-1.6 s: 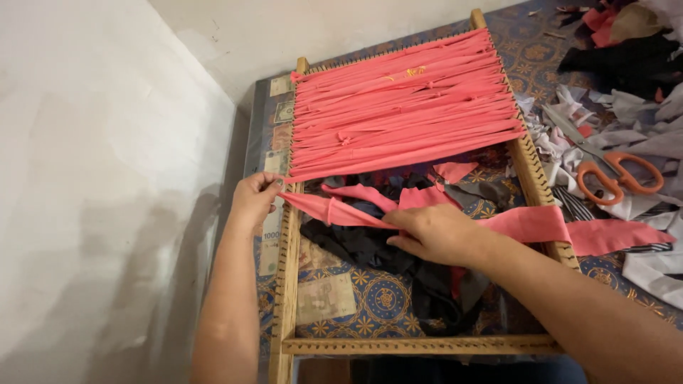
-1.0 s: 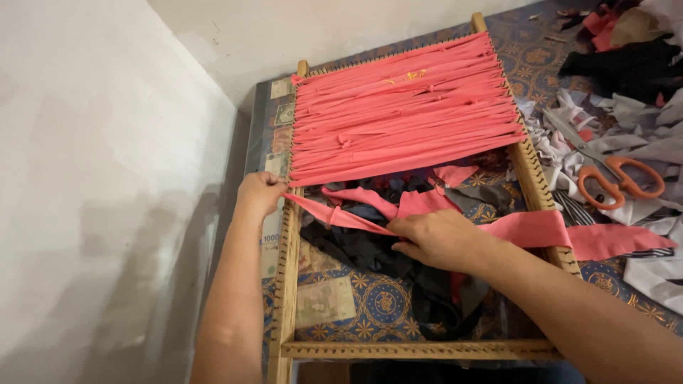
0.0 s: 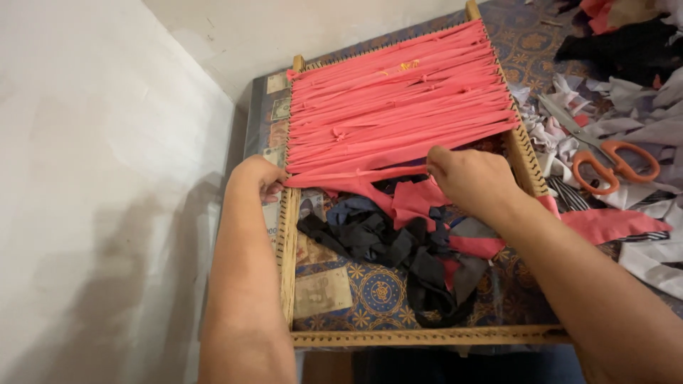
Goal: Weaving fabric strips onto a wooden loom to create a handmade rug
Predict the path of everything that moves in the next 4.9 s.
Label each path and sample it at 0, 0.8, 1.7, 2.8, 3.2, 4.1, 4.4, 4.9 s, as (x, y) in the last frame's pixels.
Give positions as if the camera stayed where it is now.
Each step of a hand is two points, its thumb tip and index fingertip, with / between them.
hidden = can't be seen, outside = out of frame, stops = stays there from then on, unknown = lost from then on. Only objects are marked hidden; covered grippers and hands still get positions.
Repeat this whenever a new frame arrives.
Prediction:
long pink fabric strip: (363, 177) (378, 185) (524, 130) (529, 134) (521, 134) (527, 146) (488, 183) (416, 187)
left hand: (283, 184)/(280, 187) (276, 154)/(277, 154) (520, 137)/(519, 129) (503, 142)/(517, 135) (501, 151)/(511, 139) (480, 160)/(517, 141) (462, 171)/(462, 169) (368, 212)/(373, 218)
right hand: (434, 168)/(437, 162) (442, 185)/(447, 183) (539, 135)/(542, 129) (551, 143)/(553, 135) (528, 148)/(535, 141) (539, 172)/(531, 163) (445, 239)/(447, 235) (375, 246)/(367, 228)

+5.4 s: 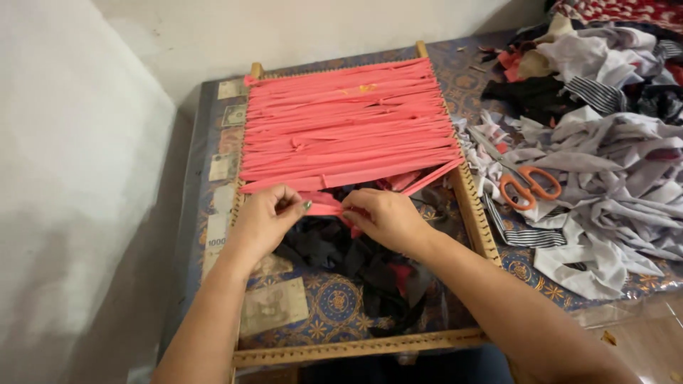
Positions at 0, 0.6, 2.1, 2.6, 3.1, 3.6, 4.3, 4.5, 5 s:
long pink fabric strip: (328, 208) (328, 191) (344, 214) (447, 210) (444, 220) (452, 224) (432, 220) (423, 221) (431, 215)
wide pink fabric strip: (390, 186) (390, 186) (351, 229) (393, 247) (374, 222) (383, 238) (366, 235) (360, 223) (410, 229)
gray and pink fabric strip: (426, 243) (426, 243) (426, 243) (426, 243) (426, 243) (426, 243) (590, 208) (486, 269) (490, 335)
left hand: (301, 212)/(303, 210) (270, 175)/(281, 198) (301, 204)/(288, 213) (387, 252)/(393, 217) (361, 216)/(362, 228) (378, 228)/(380, 247) (350, 214)/(358, 211) (349, 208)/(357, 207) (399, 220)/(400, 227)
right hand: (347, 218)/(347, 213) (382, 187)/(388, 200) (365, 233)/(371, 228) (411, 255)/(411, 246) (559, 200)/(565, 187) (535, 195)/(556, 188) outside (539, 256)/(529, 229) (436, 237)/(439, 235)

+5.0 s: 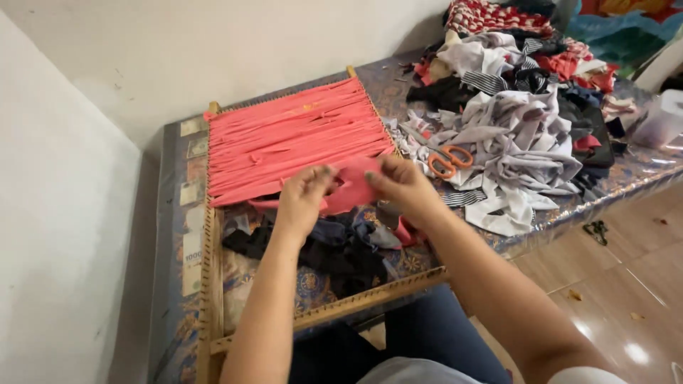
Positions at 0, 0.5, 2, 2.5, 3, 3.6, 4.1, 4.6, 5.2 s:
long pink fabric strip: (357, 164) (345, 180) (378, 162) (374, 159) (373, 161) (368, 164) (376, 161) (371, 166) (373, 169)
wide pink fabric strip: (350, 186) (523, 173) (379, 206) (369, 201) (367, 200) (360, 205) (367, 199) (368, 207) (371, 211)
orange-handled scissors: (438, 151) (438, 151) (436, 148) (496, 164) (404, 241) (394, 242) (406, 241) (400, 241) (399, 247)
left hand: (334, 169)/(339, 180) (292, 161)/(308, 162) (347, 177)/(346, 173) (338, 174)/(339, 167) (327, 175)/(324, 166) (328, 173)/(330, 164) (343, 186)/(343, 176) (349, 190)/(344, 178) (349, 193)/(352, 186)
right hand: (361, 175)/(364, 176) (678, 102)/(657, 74) (436, 157)/(458, 167) (494, 200)/(483, 186) (405, 273)/(411, 257) (401, 274)/(412, 278) (417, 271)/(418, 276) (409, 276)/(416, 277) (408, 278)/(415, 282)

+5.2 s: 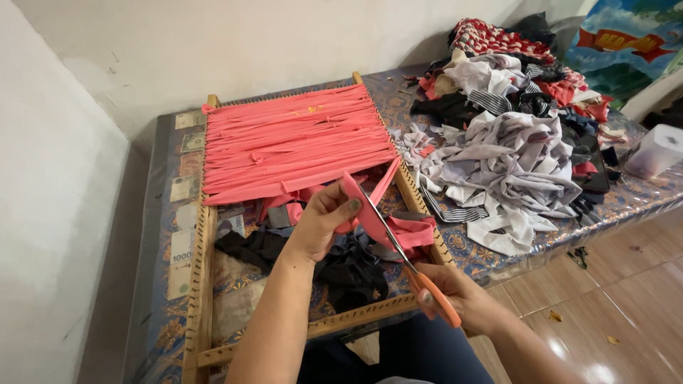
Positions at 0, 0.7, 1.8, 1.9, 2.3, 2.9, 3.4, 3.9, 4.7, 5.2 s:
long pink fabric strip: (383, 182) (391, 178) (393, 182) (393, 183) (393, 176) (383, 180) (371, 189) (376, 192) (383, 185) (381, 186)
wide pink fabric strip: (379, 225) (391, 239) (398, 238) (399, 239) (389, 220) (393, 228) (394, 237) (393, 238) (400, 242) (411, 248)
orange-handled scissors: (409, 265) (405, 253) (451, 195) (463, 201) (466, 192) stops
small pink fabric scrap: hidden hidden (446, 178) (449, 179) (469, 186) stops
left hand: (358, 205)/(361, 198) (382, 229)/(383, 225) (383, 217)/(380, 195) (382, 218)/(379, 196) (356, 183)/(360, 168) (348, 180)/(362, 181) (351, 192)/(354, 192) (364, 199)/(364, 195) (372, 203)/(367, 198) (386, 218)/(387, 214)
right hand: (416, 297)/(421, 301) (414, 282)/(407, 293) (454, 187)/(454, 177) (455, 185)/(464, 166) (386, 209)/(382, 208) (370, 211)/(369, 206) (379, 197)/(378, 186) (382, 194)/(371, 190) (377, 200)/(374, 202) (384, 198)/(384, 201)

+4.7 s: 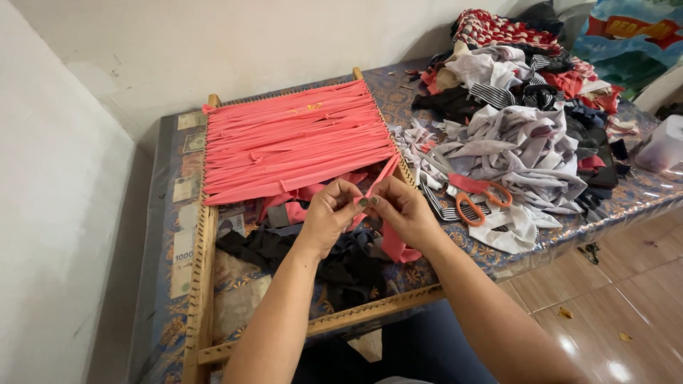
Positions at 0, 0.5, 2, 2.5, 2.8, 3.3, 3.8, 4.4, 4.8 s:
left hand: (367, 202)/(361, 197) (379, 217)/(380, 213) (375, 207)/(372, 202) (374, 210)/(373, 205) (371, 195)/(366, 192) (371, 197)/(367, 195) (372, 203)/(371, 197) (370, 201)/(372, 196) (364, 194)/(370, 194)
right hand: (371, 199)/(368, 201) (379, 196)/(379, 200) (382, 199)/(379, 193) (370, 210)/(369, 204) (373, 210)/(373, 189) (380, 196)/(375, 196) (387, 189)/(374, 185) (376, 208)/(374, 201) (377, 204)/(375, 195)

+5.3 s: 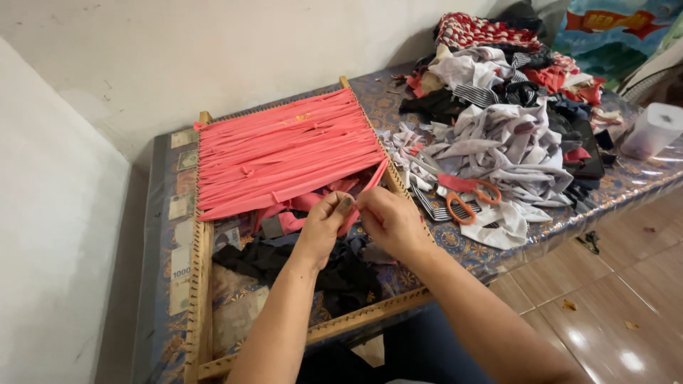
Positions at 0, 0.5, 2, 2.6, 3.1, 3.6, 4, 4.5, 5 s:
long pink fabric strip: (370, 185) (366, 187) (368, 186) (368, 187) (366, 187) (368, 190) (359, 191) (359, 197) (368, 195)
wide pink fabric strip: (389, 247) (388, 250) (393, 244) (391, 236) (395, 243) (387, 238) (418, 222) (388, 242) (388, 235)
left hand: (349, 200)/(354, 207) (351, 202)/(354, 208) (356, 205)/(360, 198) (366, 216)/(366, 218) (354, 209)/(355, 207) (351, 206)/(353, 210) (343, 196)/(342, 208) (338, 185)/(352, 221) (371, 223)/(367, 237)
right hand: (359, 213)/(357, 206) (351, 213)/(364, 215) (369, 210)/(367, 197) (378, 190)/(385, 184) (368, 212)/(368, 197) (360, 215)/(364, 210) (351, 230)/(366, 229) (369, 200)/(362, 193) (380, 187)/(387, 184)

